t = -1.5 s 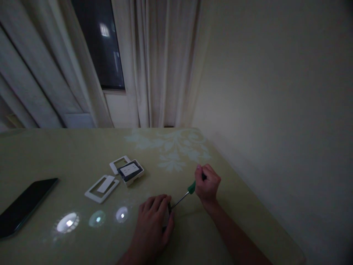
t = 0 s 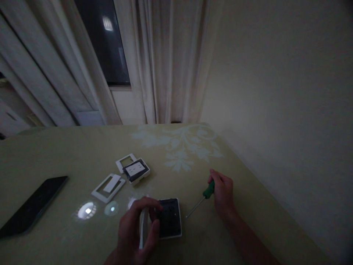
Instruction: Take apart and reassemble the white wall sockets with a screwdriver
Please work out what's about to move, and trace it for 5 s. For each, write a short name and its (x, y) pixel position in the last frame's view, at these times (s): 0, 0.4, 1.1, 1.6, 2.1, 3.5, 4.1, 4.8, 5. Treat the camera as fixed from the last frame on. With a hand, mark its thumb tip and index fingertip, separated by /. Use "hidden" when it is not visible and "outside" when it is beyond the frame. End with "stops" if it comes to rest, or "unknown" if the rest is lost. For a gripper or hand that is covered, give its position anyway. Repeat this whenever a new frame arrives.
green-handled screwdriver: (206, 196) (205, 196) (204, 196) (204, 197) (200, 195) (177, 183) (179, 179) (183, 187) (182, 188)
white wall socket with black inner face: (168, 219) (166, 219) (166, 218) (166, 218) (166, 218) (169, 218) (171, 212) stops
small white socket cover plate: (143, 226) (148, 240) (141, 247) (99, 177) hidden (109, 213) stops
left hand: (155, 216)/(156, 207) (163, 233)/(161, 212) (153, 243)/(156, 218) (104, 177)/(110, 168) (122, 175)/(117, 173) (177, 233)/(176, 202) (178, 224)/(174, 193) (176, 224)/(173, 193) (175, 224)/(173, 193)
right hand: (211, 168)/(211, 183) (209, 169)/(209, 183) (208, 170)/(208, 183) (209, 169)/(209, 183) (212, 170)/(208, 182) (172, 205)/(168, 203) (167, 179)/(176, 176) (173, 191)/(170, 186) (174, 190)/(172, 188)

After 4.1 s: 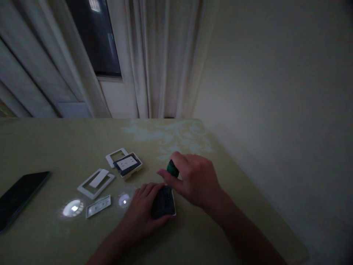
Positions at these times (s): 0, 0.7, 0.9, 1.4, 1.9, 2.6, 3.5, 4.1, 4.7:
green-handled screwdriver: (173, 172) (176, 179) (176, 179) (177, 173) (176, 176) (177, 178) (175, 182) (178, 176) (172, 179)
right hand: (161, 172)/(170, 169) (167, 182)/(164, 178) (168, 181)/(165, 180) (168, 176)/(166, 165) (168, 173)/(169, 167) (164, 180)/(166, 176) (164, 186)/(160, 169) (164, 172)/(166, 165) (166, 183)/(161, 170)

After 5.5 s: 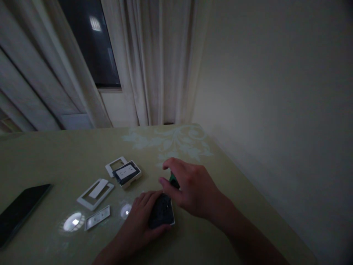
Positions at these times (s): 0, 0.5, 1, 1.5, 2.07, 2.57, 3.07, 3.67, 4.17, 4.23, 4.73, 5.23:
green-handled screwdriver: (174, 182) (180, 185) (160, 194) (162, 192) (167, 188) (167, 187) (161, 195) (161, 195) (161, 199) (162, 199) (155, 200) hidden
white wall socket with black inner face: (162, 212) (162, 211) (168, 214) (169, 214) (168, 215) (169, 214) (169, 215) (169, 216) (171, 208) (171, 208) (170, 207) (170, 216)
left hand: (166, 223)/(164, 193) (157, 229)/(158, 191) (167, 229)/(167, 197) stops
right hand: (165, 179)/(163, 171) (169, 174)/(174, 170) (154, 184)/(155, 183) (155, 185)/(155, 183) (156, 186)/(154, 185) (156, 186)/(154, 185) (153, 196)/(156, 193) (147, 201)/(158, 195) (156, 195)/(156, 191) (158, 198)/(150, 192) (145, 189)/(158, 180) (141, 215)/(131, 199)

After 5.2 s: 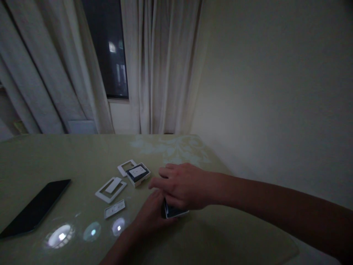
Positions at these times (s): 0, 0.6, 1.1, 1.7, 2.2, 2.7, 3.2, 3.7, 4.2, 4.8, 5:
green-handled screwdriver: hidden hidden (172, 184) (169, 186) (172, 186) (176, 185) (187, 184) (192, 192) (188, 185) (202, 194) (198, 199)
white wall socket with black inner face: (175, 210) (175, 209) (175, 203) (175, 203) (175, 205) (170, 206) (170, 206) (172, 205) (174, 204) (172, 202) (174, 207)
left hand: (174, 215)/(175, 197) (173, 216)/(174, 195) (172, 216)/(174, 194) (172, 217)/(174, 193) (173, 216)/(175, 192) (171, 222)/(168, 195) (166, 218)/(167, 195) (167, 216)/(170, 191) (169, 217)/(171, 192) (171, 214)/(167, 188) (169, 221)/(171, 194)
right hand: (161, 194)/(152, 184) (162, 188)/(157, 178) (164, 174)/(169, 167) (162, 176)/(159, 167) (169, 177)/(168, 173) (184, 179)/(177, 186) (196, 173)/(193, 175) (196, 171)/(191, 173) (200, 171)/(196, 169) (197, 171)/(192, 173) (185, 188)/(183, 186)

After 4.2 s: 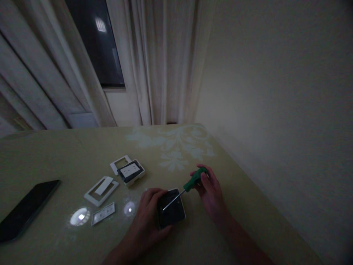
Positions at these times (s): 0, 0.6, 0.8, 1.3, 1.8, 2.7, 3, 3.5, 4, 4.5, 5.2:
green-handled screwdriver: (188, 188) (205, 199) (200, 204) (189, 203) (186, 201) (188, 201) (188, 200) (204, 203) (168, 183) (169, 181) (171, 178)
white wall socket with black inner face: (171, 208) (169, 206) (171, 211) (170, 214) (171, 214) (172, 215) (172, 215) (174, 211) (173, 217) (173, 215) (175, 213)
left hand: (166, 222)/(168, 194) (167, 219)/(164, 190) (166, 227)/(168, 196) (166, 230)/(166, 195) (167, 229)/(169, 200) (168, 234)/(168, 199) (168, 234)/(170, 201) (170, 229)/(169, 198) (174, 228)/(171, 196) stops
right hand: (202, 172)/(198, 167) (198, 171)/(193, 171) (183, 191)/(182, 186) (180, 239)/(175, 197) (180, 239)/(176, 199) (180, 241)/(178, 199) (181, 240)/(178, 198) (198, 184)/(193, 190) (170, 166)/(161, 183) (171, 166)/(161, 183) (174, 160)/(166, 178)

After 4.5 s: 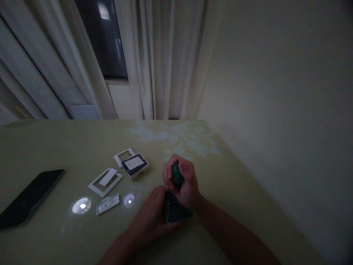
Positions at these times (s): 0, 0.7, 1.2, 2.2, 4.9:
green-handled screwdriver: (178, 176) (180, 172) (180, 173) (177, 173) (186, 166)
white wall socket with black inner face: (177, 209) (178, 207) (178, 207) (178, 208) (168, 198)
left hand: (177, 222)/(176, 193) (177, 224)/(176, 191) (178, 223)/(177, 191) (178, 224)/(176, 190) (166, 214)/(163, 186)
right hand: (180, 161)/(169, 177) (184, 155)/(174, 172) (183, 154)/(174, 172) (180, 155)/(172, 173) (179, 166)/(181, 167)

